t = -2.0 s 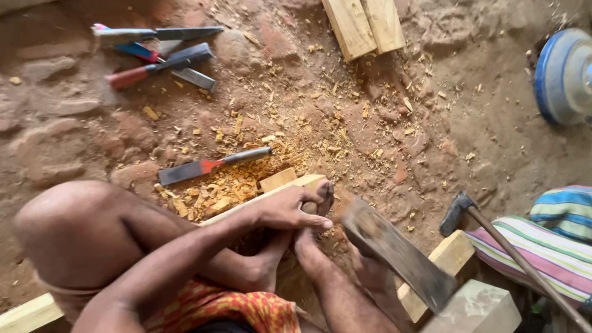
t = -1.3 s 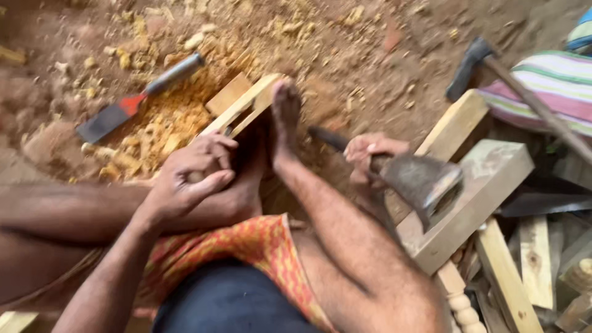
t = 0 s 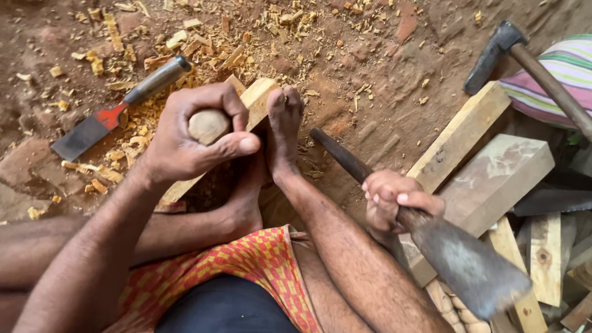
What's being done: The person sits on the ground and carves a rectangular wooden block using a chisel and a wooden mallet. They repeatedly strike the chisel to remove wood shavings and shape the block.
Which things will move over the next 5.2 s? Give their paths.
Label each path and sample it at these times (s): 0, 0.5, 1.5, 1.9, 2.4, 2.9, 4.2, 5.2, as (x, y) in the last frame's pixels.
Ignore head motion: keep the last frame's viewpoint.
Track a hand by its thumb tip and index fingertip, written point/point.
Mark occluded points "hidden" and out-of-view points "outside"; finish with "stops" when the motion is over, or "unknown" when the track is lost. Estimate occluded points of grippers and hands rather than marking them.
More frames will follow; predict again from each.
steel adze with dark handle: (435, 236) (428, 226) (338, 128) (387, 140) (411, 143) (429, 171) (440, 213) (335, 151)
chisel with round wooden handle: (210, 127) (255, 153) (248, 134) (233, 150) (215, 169) (198, 188) (242, 132) (303, 73)
left hand: (259, 146)/(240, 133) (285, 173)/(267, 159) (274, 156)/(280, 131) (290, 105)/(285, 100) (276, 152)/(273, 152) (225, 196)/(216, 195) (275, 145)/(258, 146) (304, 130)/(298, 129)
right hand: (275, 101)/(279, 91) (279, 106)/(277, 92) (303, 99)/(279, 87) (297, 104)/(278, 86) (288, 98)/(270, 86) (278, 88)/(281, 71) (286, 97)/(263, 100) (274, 104)/(261, 108)

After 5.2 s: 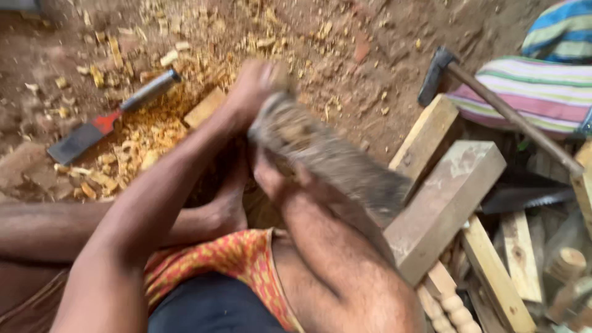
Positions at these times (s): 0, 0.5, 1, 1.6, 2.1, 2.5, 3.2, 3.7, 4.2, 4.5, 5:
steel adze with dark handle: (310, 153) (346, 114) (349, 124) (424, 146) (441, 111) (312, 94) (366, 80) (420, 65) (461, 145) (380, 68) (394, 148)
chisel with round wooden handle: (276, 79) (267, 105) (195, 168) (289, 88) (283, 100) (271, 114) (287, 76) (285, 80) (286, 82) (287, 79) hidden
left hand: (280, 125)/(274, 126) (285, 116)/(274, 113) (244, 159)/(232, 163) (298, 96)/(284, 105) (299, 112)/(285, 114) (286, 121)/(267, 130) (294, 82)/(292, 86) (291, 96)/(286, 100) (282, 93)/(284, 92) (287, 96)/(282, 100) (272, 124)/(256, 121)
right hand: (254, 113)/(243, 118) (245, 110)/(235, 116) (242, 106)/(234, 112) (240, 113)/(234, 119) (236, 118)/(231, 121) (288, 128)/(296, 132) (237, 118)/(232, 120) (233, 114)/(226, 118) (236, 114)/(229, 118) (236, 109)/(228, 114) (239, 106)/(228, 111)

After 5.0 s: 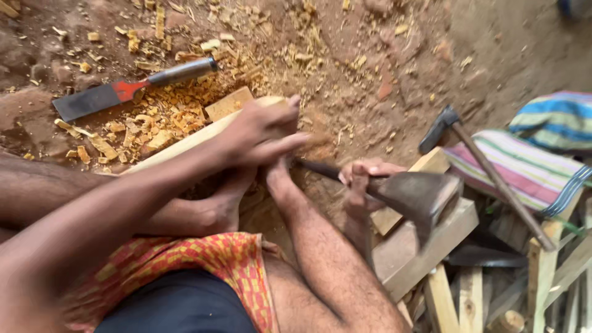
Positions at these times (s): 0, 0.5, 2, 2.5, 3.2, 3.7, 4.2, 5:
steel adze with dark handle: (402, 191) (400, 193) (398, 208) (395, 211) (409, 233) (325, 151) (353, 124) (397, 173)
chisel with round wooden handle: hidden hidden (112, 109) (250, 93) (282, 127) (278, 132) (311, 115) hidden
left hand: (302, 141)/(285, 132) (306, 119)/(297, 124) (210, 161)/(215, 126) (263, 112)/(263, 86) (308, 152)/(286, 142) (303, 154)/(313, 135) (315, 130)/(319, 124) (290, 133)/(281, 113)
right hand: (267, 111)/(253, 112) (275, 110)/(258, 110) (292, 98)/(269, 98) (291, 117)/(276, 107) (304, 138)/(285, 128) (287, 131)/(272, 124) (273, 128)/(264, 129) (348, 153)/(361, 155)

